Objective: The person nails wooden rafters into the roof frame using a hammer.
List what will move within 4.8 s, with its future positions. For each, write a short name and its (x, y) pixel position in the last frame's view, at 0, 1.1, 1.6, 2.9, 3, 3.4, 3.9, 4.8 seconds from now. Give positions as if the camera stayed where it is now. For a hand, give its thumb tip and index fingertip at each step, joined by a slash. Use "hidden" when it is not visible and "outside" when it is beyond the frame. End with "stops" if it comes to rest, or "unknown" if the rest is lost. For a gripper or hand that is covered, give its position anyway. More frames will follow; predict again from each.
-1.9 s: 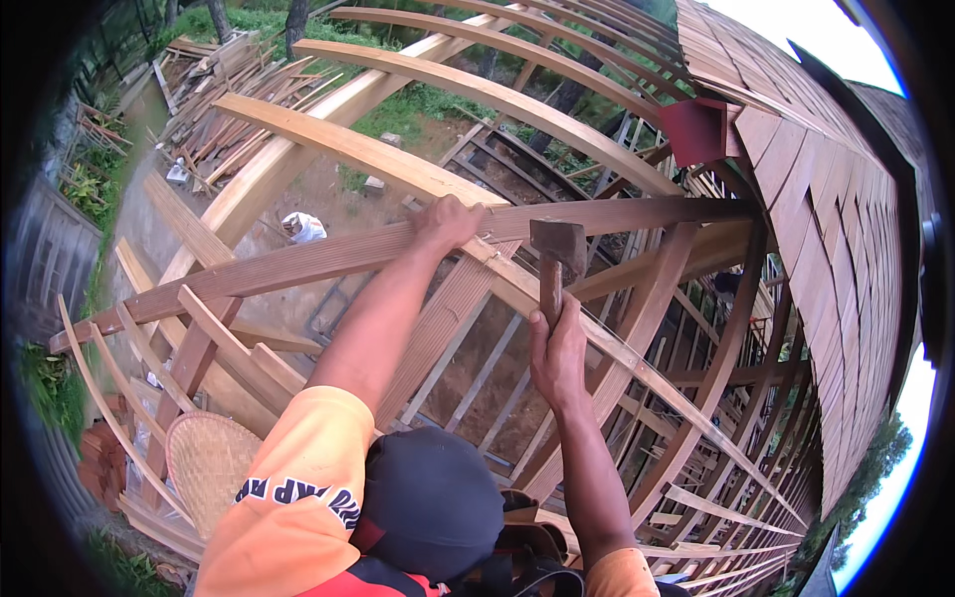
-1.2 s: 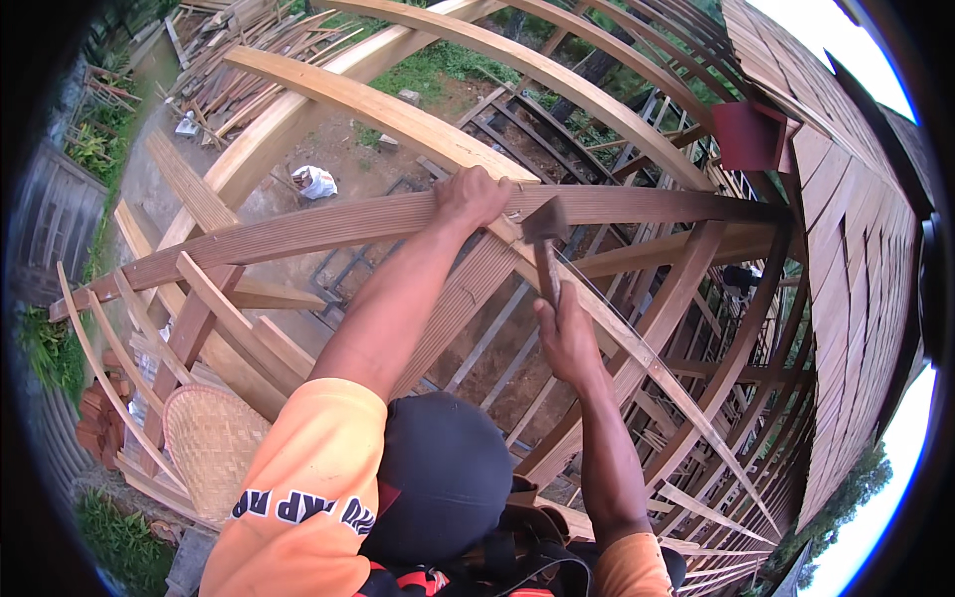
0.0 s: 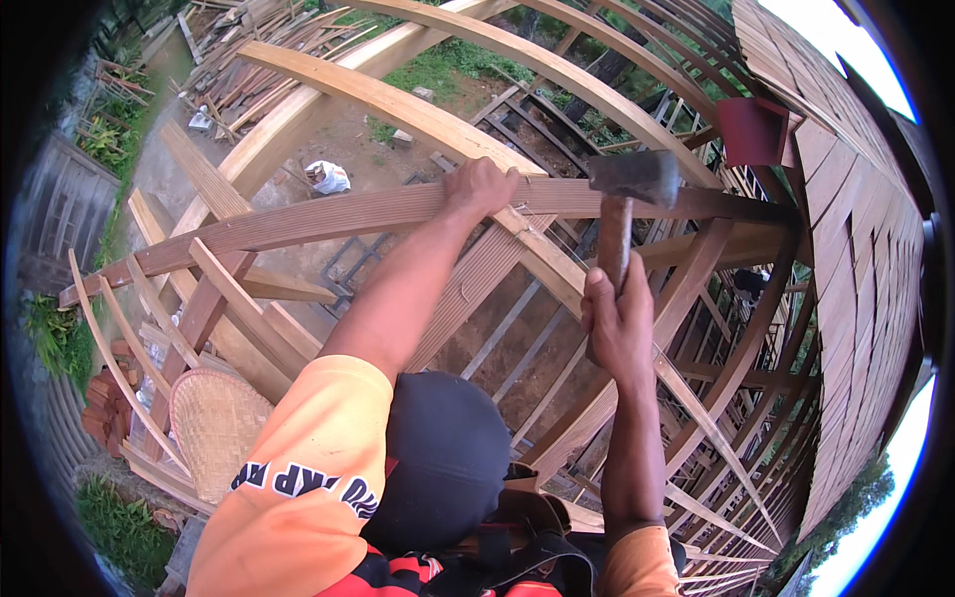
wooden-handled hatchet hammer: (618, 216) (628, 235) (582, 261) (613, 348) (622, 399) (613, 504) (658, 476) (647, 471)
left hand: (513, 171)/(488, 178) (517, 177)/(487, 179) (519, 174)/(490, 174) (514, 178)/(486, 177) (507, 158)/(475, 157) (480, 144)/(470, 156) (493, 188)/(479, 192) (512, 192)/(498, 187)
right hand: (596, 272)/(603, 271) (589, 277)/(589, 271) (551, 304)/(555, 304) (613, 402)/(626, 390) (643, 439)/(655, 424) (627, 529)/(624, 518) (656, 495)/(657, 490) (645, 486)/(645, 482)

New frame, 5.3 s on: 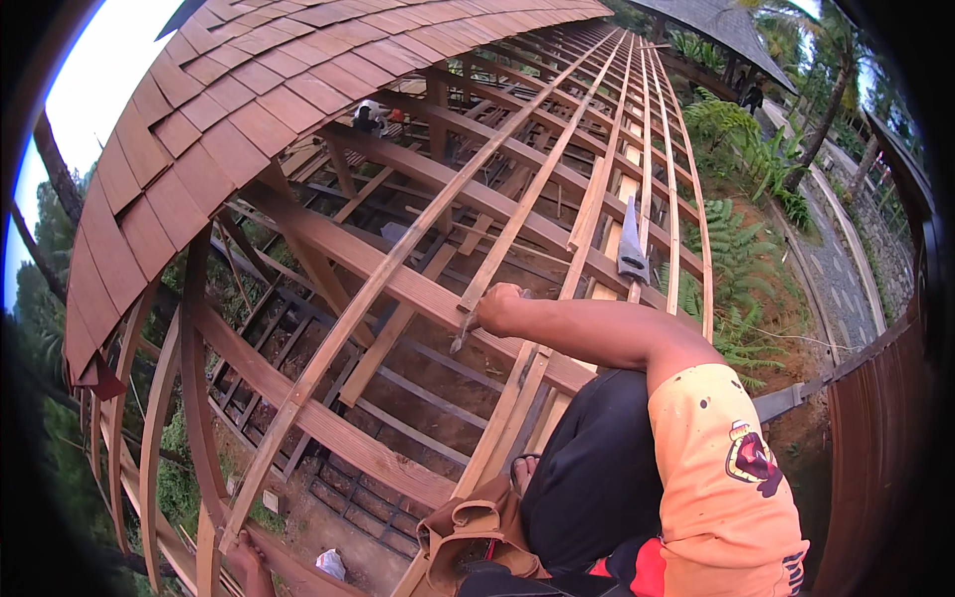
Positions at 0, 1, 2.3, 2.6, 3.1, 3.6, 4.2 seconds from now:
wooden-handled hatchet hammer: (466, 328) (476, 325) (472, 324) (488, 321) (481, 322) (488, 321) (491, 406)
short pale wooden batten: (489, 440) (489, 440) (489, 440) (489, 440) (489, 440) (489, 440) (462, 490)
left hand: (240, 527)/(246, 539) (253, 531)/(225, 528) (253, 538)/(213, 525) (256, 540)/(216, 527) (253, 535)/(214, 525) (240, 534)/(207, 523) (438, 585)/(418, 578)
right hand: (494, 325)/(494, 319) (509, 328)/(494, 325) (509, 328)/(482, 331) (521, 315)/(505, 315) (514, 319)/(480, 326) (513, 339)/(519, 320) (513, 414)/(511, 392)

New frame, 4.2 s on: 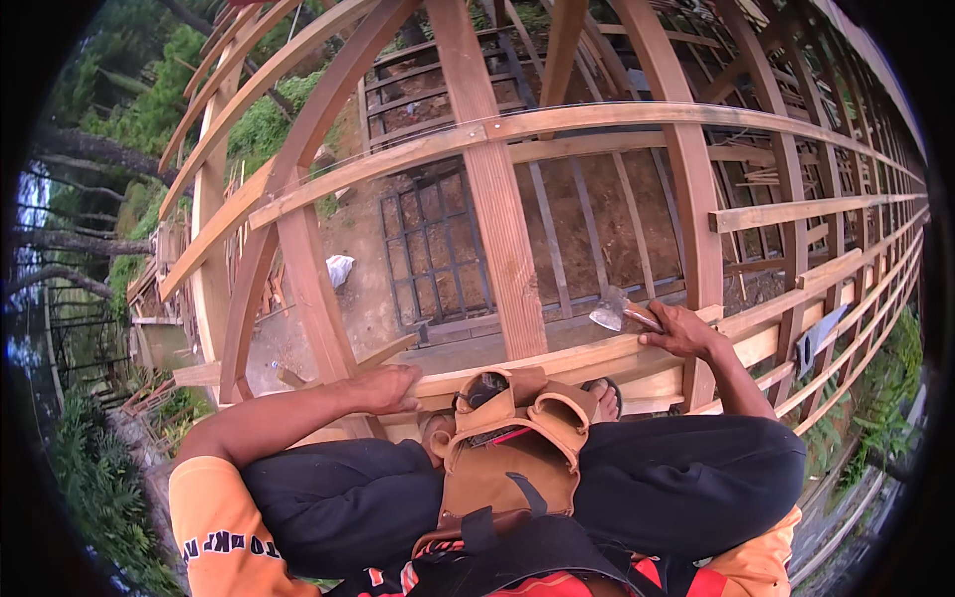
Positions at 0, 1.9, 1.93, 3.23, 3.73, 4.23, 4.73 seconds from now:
wooden-handled hatchet hammer: (631, 312) (582, 227) (578, 232) (593, 243) (623, 248) stops
short pale wooden batten: (545, 364) (416, 261) (416, 275) (512, 267) (415, 305) (417, 297) (437, 294)
left hand: (421, 410)/(410, 385) (293, 305)/(284, 284) (294, 321)/(287, 300) (301, 340)/(298, 317) (283, 354)/(274, 334) (280, 348)/(274, 331) (287, 349)/(277, 330)
right hand: (641, 340)/(656, 320) (611, 242)/(608, 214) (610, 250)/(608, 222) (620, 253)/(624, 234) (642, 258)/(638, 229) (644, 253)/(641, 228) (637, 251)/(638, 226)

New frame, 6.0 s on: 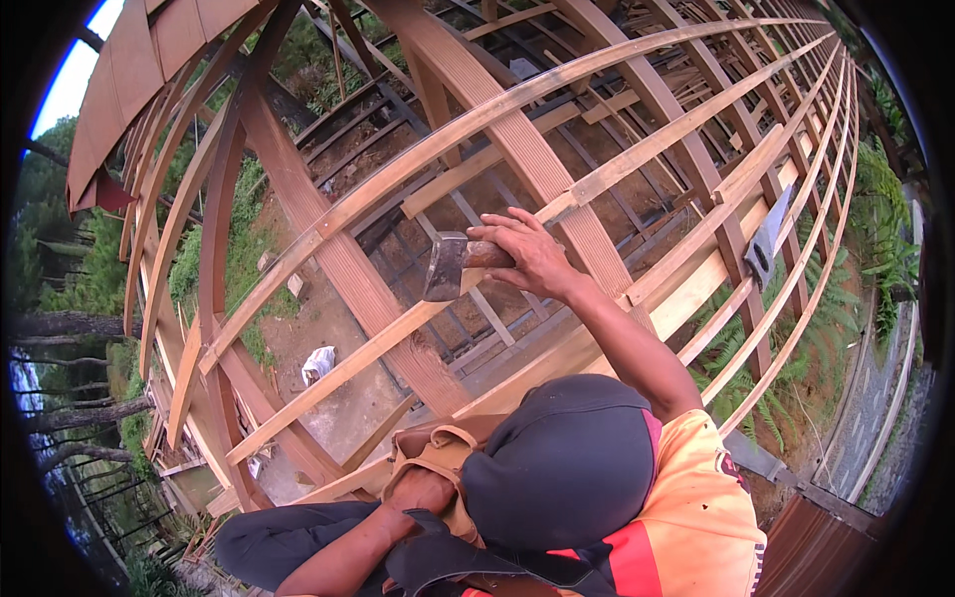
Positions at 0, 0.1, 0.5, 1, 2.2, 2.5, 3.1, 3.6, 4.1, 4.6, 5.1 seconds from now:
wooden-handled hatchet hammer: (475, 257) (476, 252) (629, 293) (613, 338) (603, 238) (599, 239) (610, 236) (611, 219) (627, 215) (588, 216) (601, 252)
short pale wooden batten: (391, 336) (390, 337) (423, 313) (423, 313) (464, 282) (464, 284) (470, 280) (466, 283) (466, 283) (458, 288) (420, 318)
steel nail: hidden hidden (416, 323) (544, 226) (564, 199) (567, 203) (572, 199) (567, 198) (567, 201) (567, 204) (565, 197)
left hand: (455, 487)/(459, 475) (442, 499)/(443, 486) (393, 296)/(396, 313) (525, 218)/(528, 216) (565, 207)/(560, 204) (565, 210)/(561, 207) (570, 211)/(566, 207) (564, 208)/(561, 204) (567, 208)/(562, 207) (565, 206)/(562, 203) (508, 279)/(477, 229)
right hand: (489, 279)/(476, 237) (490, 276)/(481, 231) (604, 305)/(607, 281) (600, 346)/(602, 330) (596, 260)/(604, 241) (588, 262)/(599, 239) (592, 264)/(608, 234) (600, 250)/(617, 218) (603, 239)/(615, 222) (590, 254)/(602, 242) (590, 279)/(602, 249)

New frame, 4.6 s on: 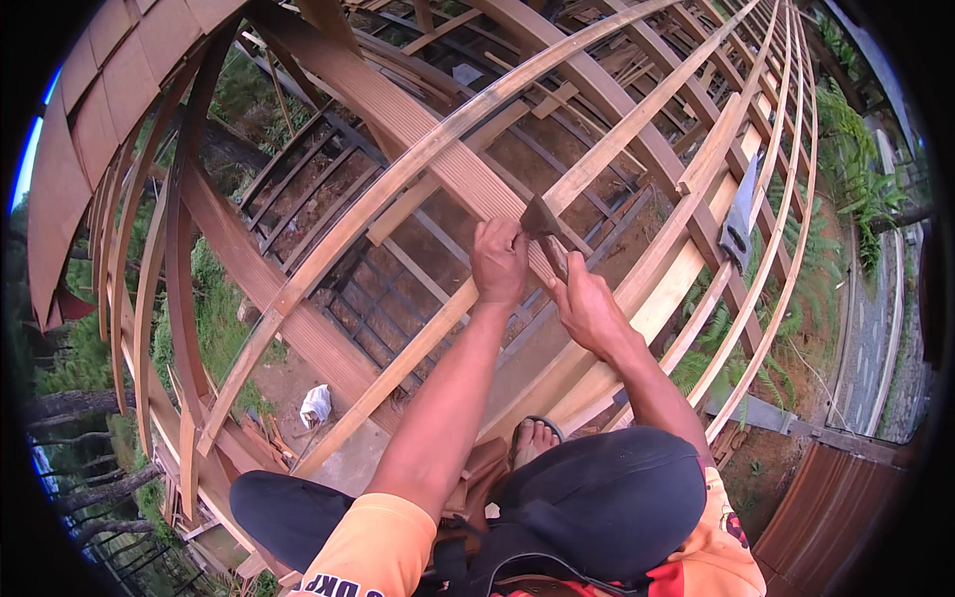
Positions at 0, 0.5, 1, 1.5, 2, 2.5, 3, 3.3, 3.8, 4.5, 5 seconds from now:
wooden-handled hatchet hammer: (551, 243) (569, 278) (580, 315) (487, 263) (488, 263) (462, 274) (490, 274) (591, 220) (610, 224) (707, 227) (379, 436)
short pale wooden batten: (430, 334) (395, 373) (379, 395) (357, 416) (358, 419) (387, 373) (408, 362) (415, 358) (426, 363) (352, 434) (250, 384)
steel nail: (527, 233) (523, 228) (523, 228) (523, 228) (523, 228) (523, 228) (523, 228) (523, 228) (523, 228) (516, 319) (509, 385)
left hand: (526, 232)/(522, 230) (478, 319)/(437, 274) (381, 397)/(323, 376) (394, 409)/(361, 408) (394, 409)/(364, 410) (425, 371)/(382, 340) (421, 366)/(404, 355) (423, 370)/(405, 362) (421, 376)/(402, 370) (398, 415)/(390, 396) (245, 402)/(236, 392)
right hand: (558, 284)/(569, 268) (562, 308)/(571, 274) (569, 344)/(576, 336) (504, 278)/(491, 252) (500, 281)/(487, 251) (482, 294)/(471, 262) (498, 303)/(494, 273) (583, 248)/(589, 221) (589, 253)/(598, 231) (684, 232)/(680, 204) (449, 518)/(394, 428)

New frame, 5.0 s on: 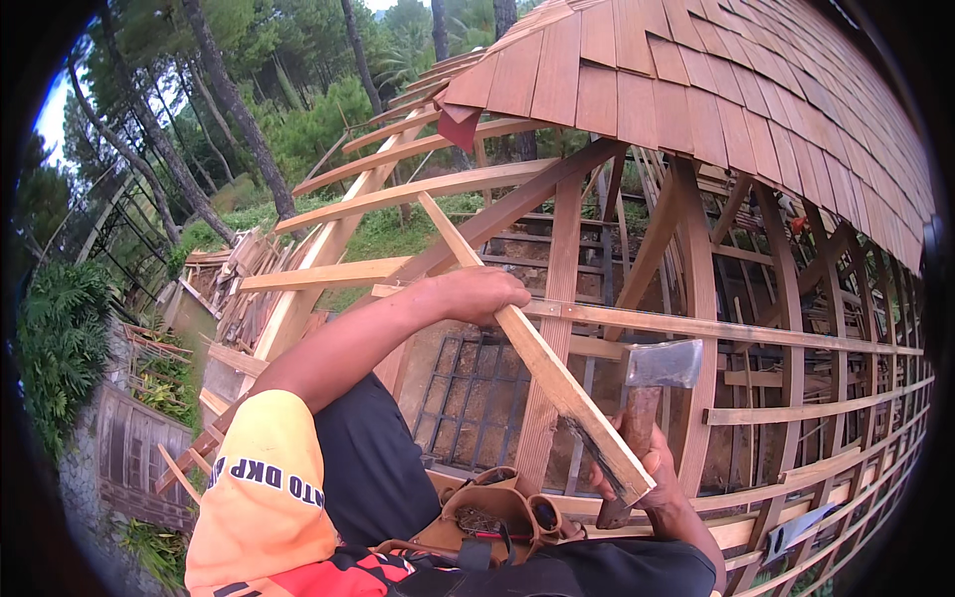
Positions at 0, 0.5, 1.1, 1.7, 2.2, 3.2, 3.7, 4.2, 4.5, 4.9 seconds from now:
wooden-handled hatchet hammer: (645, 406) (586, 381) (522, 344) (511, 345) (509, 350) (504, 360) (503, 361) (498, 338) (568, 371) (668, 402)
short pale wooden batten: (507, 316) (481, 307) (420, 289) (432, 285) (419, 279) (452, 311) (452, 306) (364, 186) (235, 226) (350, 341)
steel nail: (628, 481) (582, 473) (341, 339) (420, 357) (382, 343) (434, 308) (444, 323) (205, 162) hidden hidden
left hand: (499, 319)/(507, 308) (466, 298)/(477, 287) (441, 249)/(406, 179) (438, 241)/(395, 172) (442, 244)/(399, 174) unknown
right hand: (659, 460)/(620, 420) (590, 431)/(556, 400) (494, 358)/(475, 339) (485, 361)/(471, 343) unknown

